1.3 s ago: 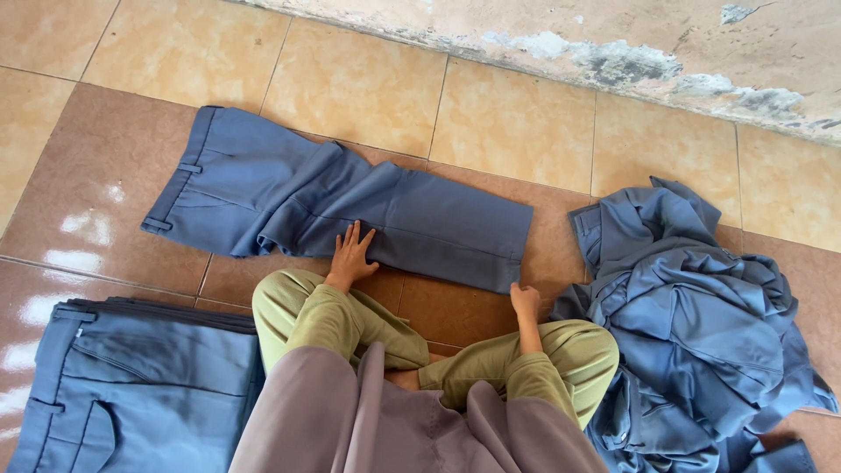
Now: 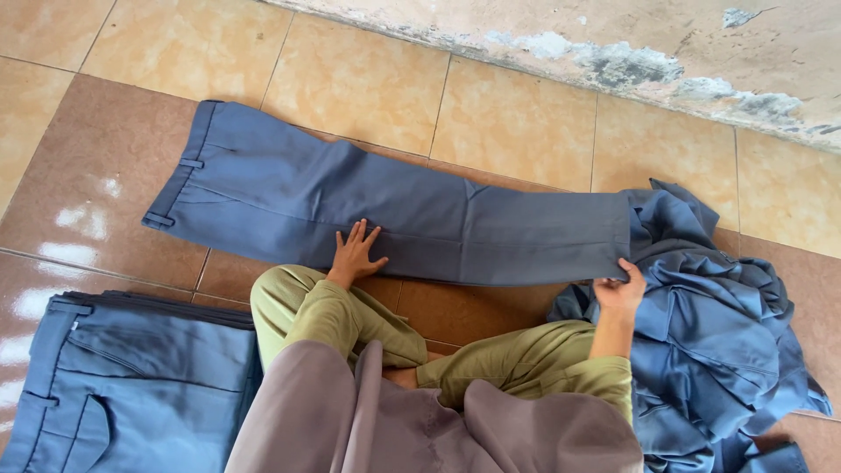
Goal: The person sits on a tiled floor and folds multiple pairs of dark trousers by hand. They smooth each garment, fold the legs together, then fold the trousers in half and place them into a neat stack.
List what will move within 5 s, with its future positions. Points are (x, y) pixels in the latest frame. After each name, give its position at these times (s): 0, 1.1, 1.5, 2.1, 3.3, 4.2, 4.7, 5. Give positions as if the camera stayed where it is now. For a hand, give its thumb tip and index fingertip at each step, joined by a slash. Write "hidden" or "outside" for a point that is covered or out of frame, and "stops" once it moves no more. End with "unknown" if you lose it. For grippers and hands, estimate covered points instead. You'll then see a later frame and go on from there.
blue-grey trousers: (374, 210) (354, 205) (345, 203) (328, 200) (312, 197) (425, 225) (454, 233) (447, 229)
left hand: (388, 260)/(379, 227) (397, 266)/(387, 227) (478, 260)/(468, 263) (393, 227)/(389, 213) (342, 236)/(318, 216) (364, 238)/(355, 217) (379, 254)/(369, 223) (378, 254)/(369, 224)
right hand: (619, 258)/(623, 271) (511, 276)/(525, 261) (474, 276)/(476, 270) (477, 274)/(488, 257) (453, 255)/(461, 259) (590, 256)/(594, 260) (579, 249)/(587, 244) (500, 265)/(507, 258)

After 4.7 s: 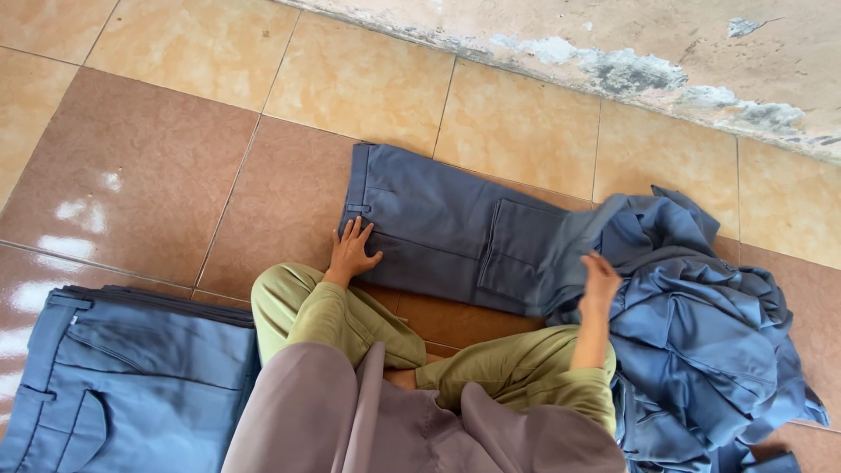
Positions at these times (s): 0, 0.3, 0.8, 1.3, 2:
blue-grey trousers: (457, 236) (451, 232) (450, 233) (441, 230) (427, 228)
left hand: (382, 255)/(373, 224) (381, 255)/(372, 225) (385, 248)/(373, 226) (473, 266)/(467, 264) (400, 233)/(395, 227)
right hand: (582, 255)/(590, 250) (502, 269)/(509, 262) (487, 288)/(494, 286) (475, 279)/(482, 277) (481, 278)/(497, 266)

